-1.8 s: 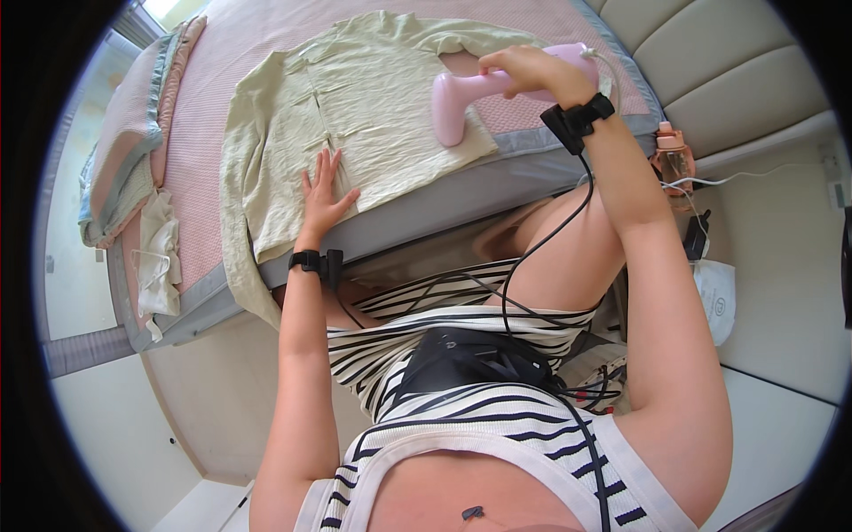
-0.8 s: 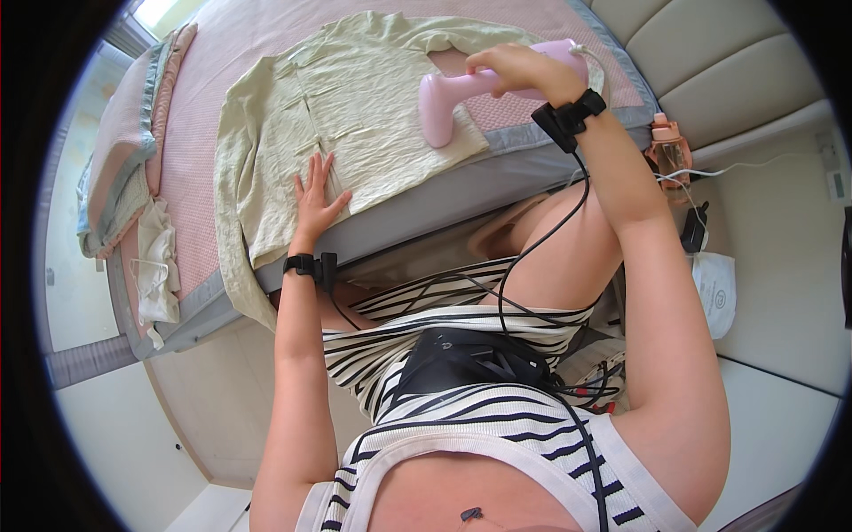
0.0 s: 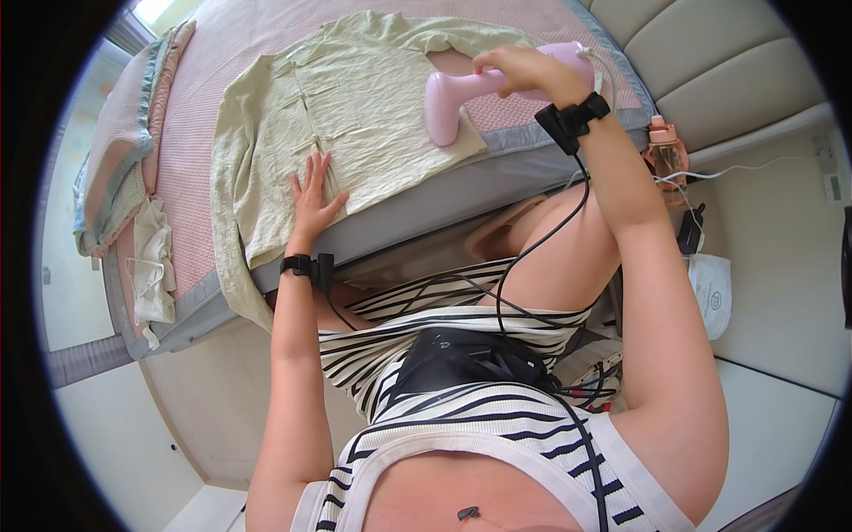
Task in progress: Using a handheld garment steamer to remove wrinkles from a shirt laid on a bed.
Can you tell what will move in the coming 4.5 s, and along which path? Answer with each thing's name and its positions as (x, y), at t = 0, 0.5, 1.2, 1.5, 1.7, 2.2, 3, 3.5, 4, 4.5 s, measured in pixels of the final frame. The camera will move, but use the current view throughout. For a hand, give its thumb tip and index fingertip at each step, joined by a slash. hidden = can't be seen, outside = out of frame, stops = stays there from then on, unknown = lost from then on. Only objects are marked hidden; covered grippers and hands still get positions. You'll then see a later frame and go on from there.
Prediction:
pink handheld garment steamer: (509, 78) (530, 75) (533, 78) (533, 79) (529, 78) (535, 85) (504, 78) (426, 99) (395, 120) (403, 128)
left hand: (346, 193)/(321, 153) (346, 193)/(322, 153) (345, 194)/(321, 154) (346, 194)/(323, 153) (344, 193)/(321, 154) (338, 129)/(326, 111) (322, 159)/(314, 133) (315, 211)/(312, 187) (321, 204)/(318, 196) (298, 187)/(297, 180)
right hand: (506, 93)/(482, 72) (527, 92)/(502, 68) (529, 94)/(507, 70) (532, 95)/(509, 70) (527, 93)/(502, 69) (544, 101)/(526, 73) (512, 93)/(492, 64) (428, 114)/(399, 96) (395, 136)/(368, 122) (399, 146)/(375, 134)

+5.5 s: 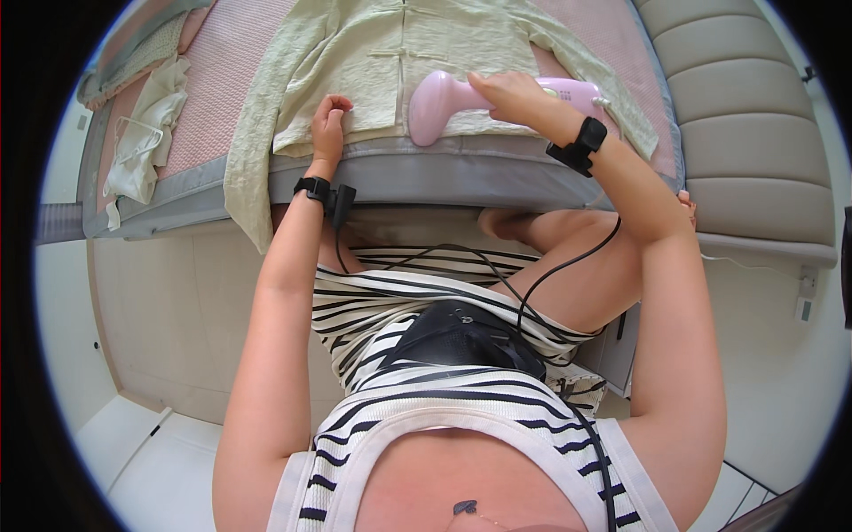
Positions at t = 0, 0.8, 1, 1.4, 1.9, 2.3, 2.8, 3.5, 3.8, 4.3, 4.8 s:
pink handheld garment steamer: (509, 97) (511, 92) (509, 91) (520, 94) (540, 98) (539, 96) (543, 98) (558, 98) (522, 92) (543, 99) (528, 93)
left hand: (338, 110)/(349, 105) (394, 111)/(382, 104) (400, 119)/(385, 108) (401, 126)/(385, 111) stops
right hand: (493, 101)/(478, 83) (498, 100)/(480, 81) (494, 104)/(476, 82) (504, 107)/(485, 85) (524, 108)/(500, 84) (522, 106)/(499, 84) (527, 103)/(507, 83) (541, 105)/(528, 78) (508, 102)/(499, 80) (532, 110)/(518, 88) (512, 102)/(500, 87)

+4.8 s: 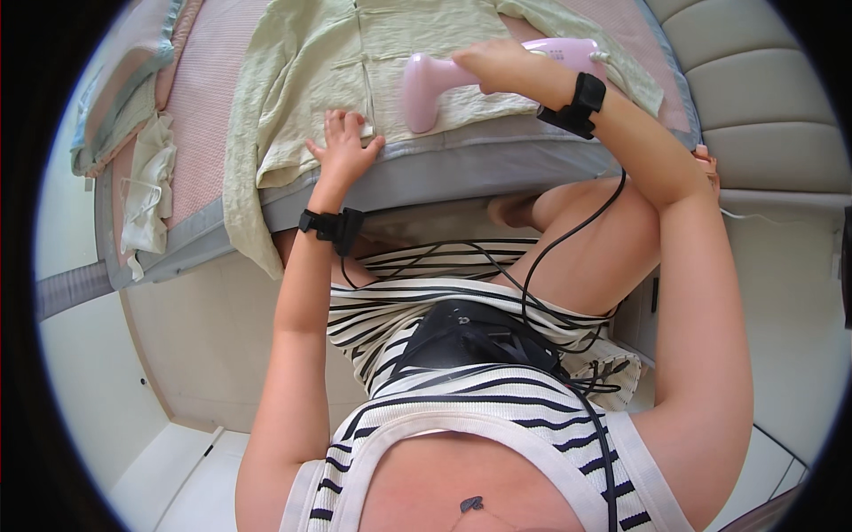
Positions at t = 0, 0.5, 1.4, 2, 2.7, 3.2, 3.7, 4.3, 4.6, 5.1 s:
pink handheld garment steamer: (501, 69) (511, 69) (515, 70) (534, 71) (550, 72) (549, 73) (557, 72) (583, 83) (578, 81) (611, 90)
right hand: (487, 82)/(470, 69) (495, 81)/(480, 65) (503, 82)/(488, 66) (520, 81)/(502, 67) (537, 83)/(519, 67) (534, 83)/(521, 72) (545, 85)/(531, 72) (571, 93)/(552, 76) (570, 93)/(550, 76) (600, 101)/(586, 79)

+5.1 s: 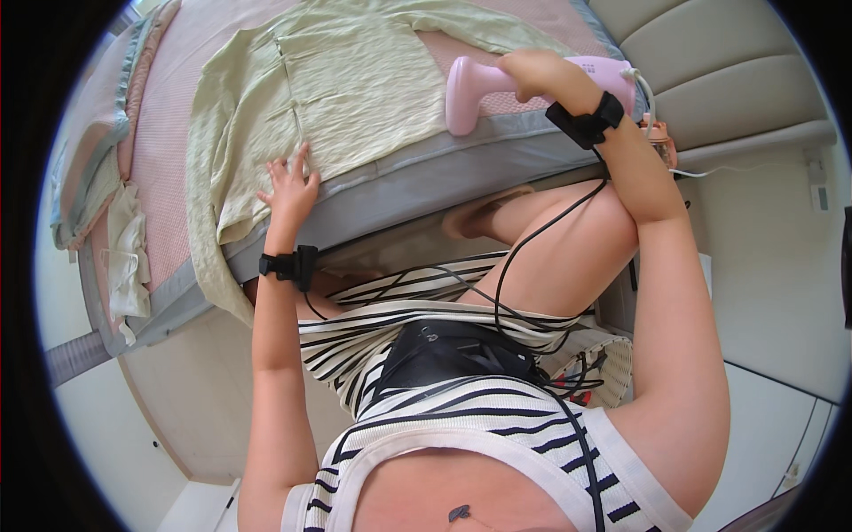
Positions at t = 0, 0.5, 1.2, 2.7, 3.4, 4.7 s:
pink handheld garment steamer: (538, 80) (429, 100) (401, 119) (451, 101) (512, 92) (531, 109)
left hand: (314, 172)/(305, 146) (267, 172)/(265, 168) (284, 161)/(285, 153) (328, 179)/(301, 153) (269, 141)/(273, 131) (325, 136)/(326, 118)
right hand: (528, 94)/(511, 75) (415, 122)/(403, 102) (395, 140)/(375, 124) (440, 122)/(417, 109) (504, 107)/(482, 87) (500, 86)/(516, 92)

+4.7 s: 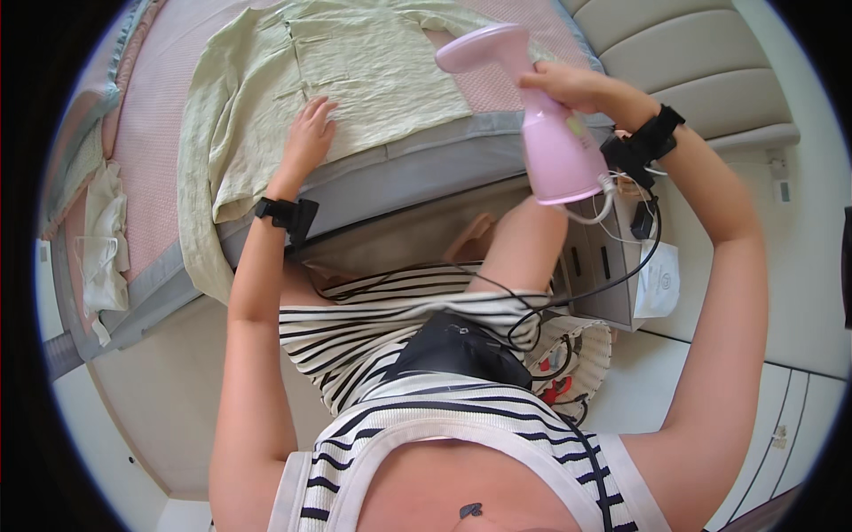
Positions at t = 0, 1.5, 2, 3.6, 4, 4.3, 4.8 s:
pink handheld garment steamer: (537, 106) (497, 179) (496, 176) (488, 176) (488, 175) (487, 175) (466, 184)
right hand: (513, 84)/(522, 90) (475, 153)/(476, 159) (473, 145)/(473, 158) (463, 143)/(465, 157) unknown

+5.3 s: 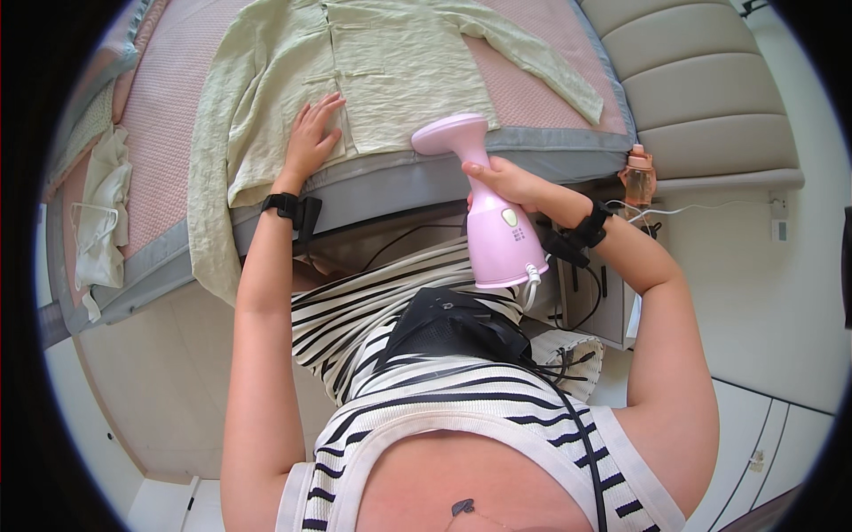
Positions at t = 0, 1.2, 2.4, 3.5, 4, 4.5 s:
pink handheld garment steamer: (489, 197) (472, 201) (446, 201) (516, 192) (490, 191) (478, 197)
right hand: (464, 164)/(467, 177) (446, 168)/(452, 178) (412, 167)/(424, 181) (497, 154)/(499, 169) (463, 152)/(466, 164) (445, 167)/(454, 169)

